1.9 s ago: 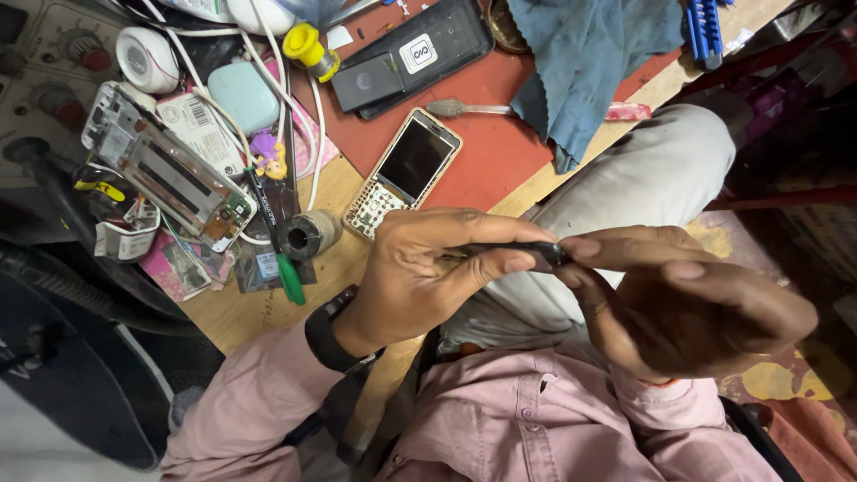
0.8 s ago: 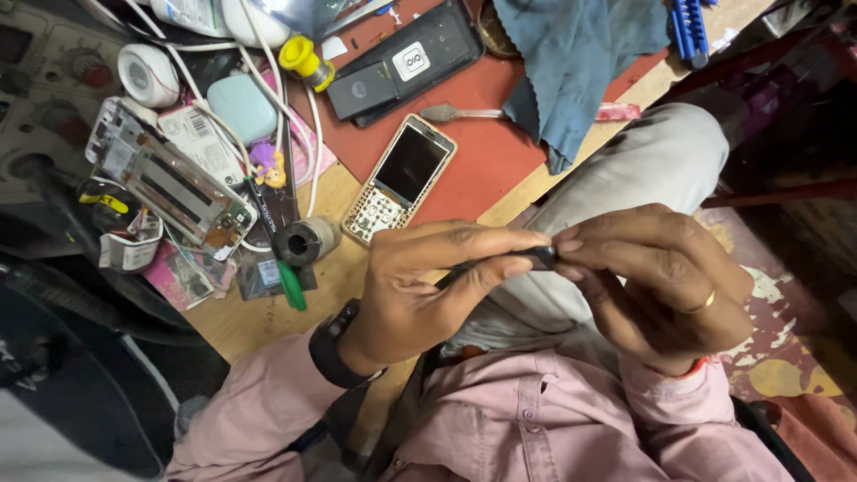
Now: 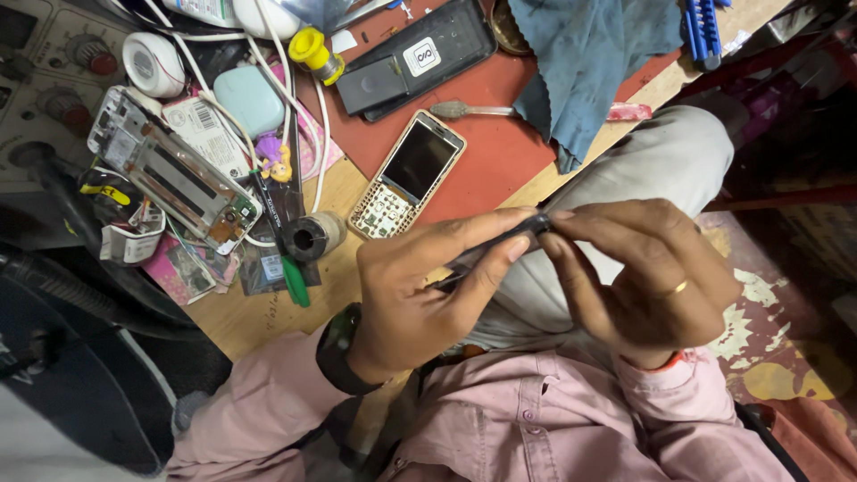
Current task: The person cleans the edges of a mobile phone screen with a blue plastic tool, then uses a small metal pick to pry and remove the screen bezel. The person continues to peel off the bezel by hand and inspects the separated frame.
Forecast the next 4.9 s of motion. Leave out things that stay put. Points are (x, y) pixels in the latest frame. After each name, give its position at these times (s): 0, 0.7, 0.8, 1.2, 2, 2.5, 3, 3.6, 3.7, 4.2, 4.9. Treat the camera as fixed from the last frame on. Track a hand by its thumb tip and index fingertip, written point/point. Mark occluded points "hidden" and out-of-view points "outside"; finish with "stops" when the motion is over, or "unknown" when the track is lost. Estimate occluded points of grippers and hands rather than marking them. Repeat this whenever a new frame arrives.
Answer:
black phone screen bezel: (493, 246) (484, 235) (473, 222) (477, 227) (485, 235) (504, 246) (508, 249) (517, 258) (514, 256) (518, 257) (483, 240)
left hand: (514, 242)/(517, 212) (498, 224)/(496, 195) (482, 217)/(487, 188) (484, 222)/(484, 201) (494, 238)/(494, 217) (501, 249)/(506, 231) (495, 255)/(505, 237) (494, 261)/(505, 249) (495, 257)/(505, 243) (505, 257)/(513, 237) (486, 235)/(494, 205)
right hand: (554, 221)/(580, 211) (572, 203)/(586, 205) (602, 212)/(603, 209) (592, 245)/(571, 234) (568, 237)/(665, 214) (580, 257)/(671, 230) (580, 269)/(632, 270) (582, 281)/(637, 279) (578, 274)/(630, 278) (567, 270)/(657, 253) (580, 224)/(606, 234)

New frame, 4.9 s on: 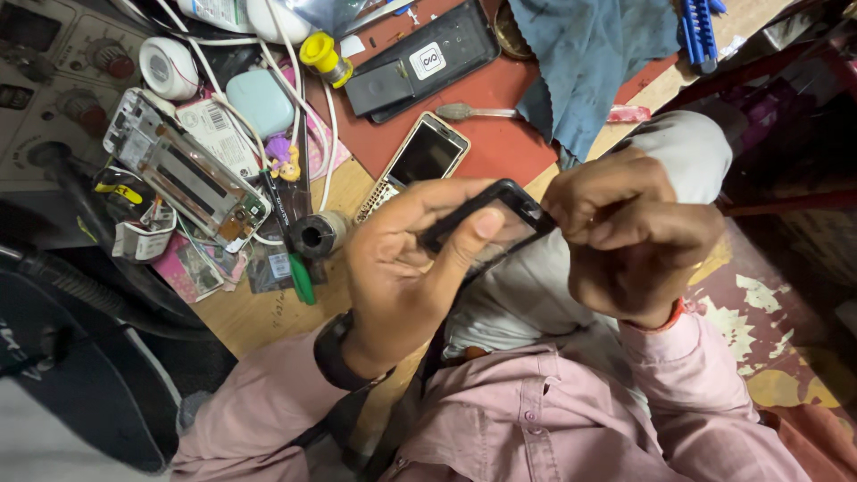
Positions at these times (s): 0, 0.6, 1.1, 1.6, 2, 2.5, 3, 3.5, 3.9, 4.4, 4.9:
black phone screen bezel: (487, 229) (483, 232) (480, 232) (480, 237) (473, 224) (477, 225) (481, 234) (486, 250) (494, 251) (507, 217) (488, 196)
left hand: (490, 223)/(499, 194) (497, 228)/(496, 198) (499, 224)/(496, 193) (499, 228)/(492, 195) (485, 214)/(474, 175) (484, 216)/(489, 181) (492, 235)/(482, 208) (503, 247)/(484, 227) (506, 244)/(510, 221) (493, 229)/(480, 202) (472, 202)/(477, 178)
right hand: (582, 213)/(609, 222) (568, 227)/(601, 220) (552, 197)/(581, 226) (546, 218)/(635, 195) (514, 185)/(563, 192) (565, 192)/(578, 185) (553, 210)/(574, 195) (540, 204)/(556, 196) (563, 202)/(581, 197) (621, 206)/(599, 208) (561, 247)/(546, 236)

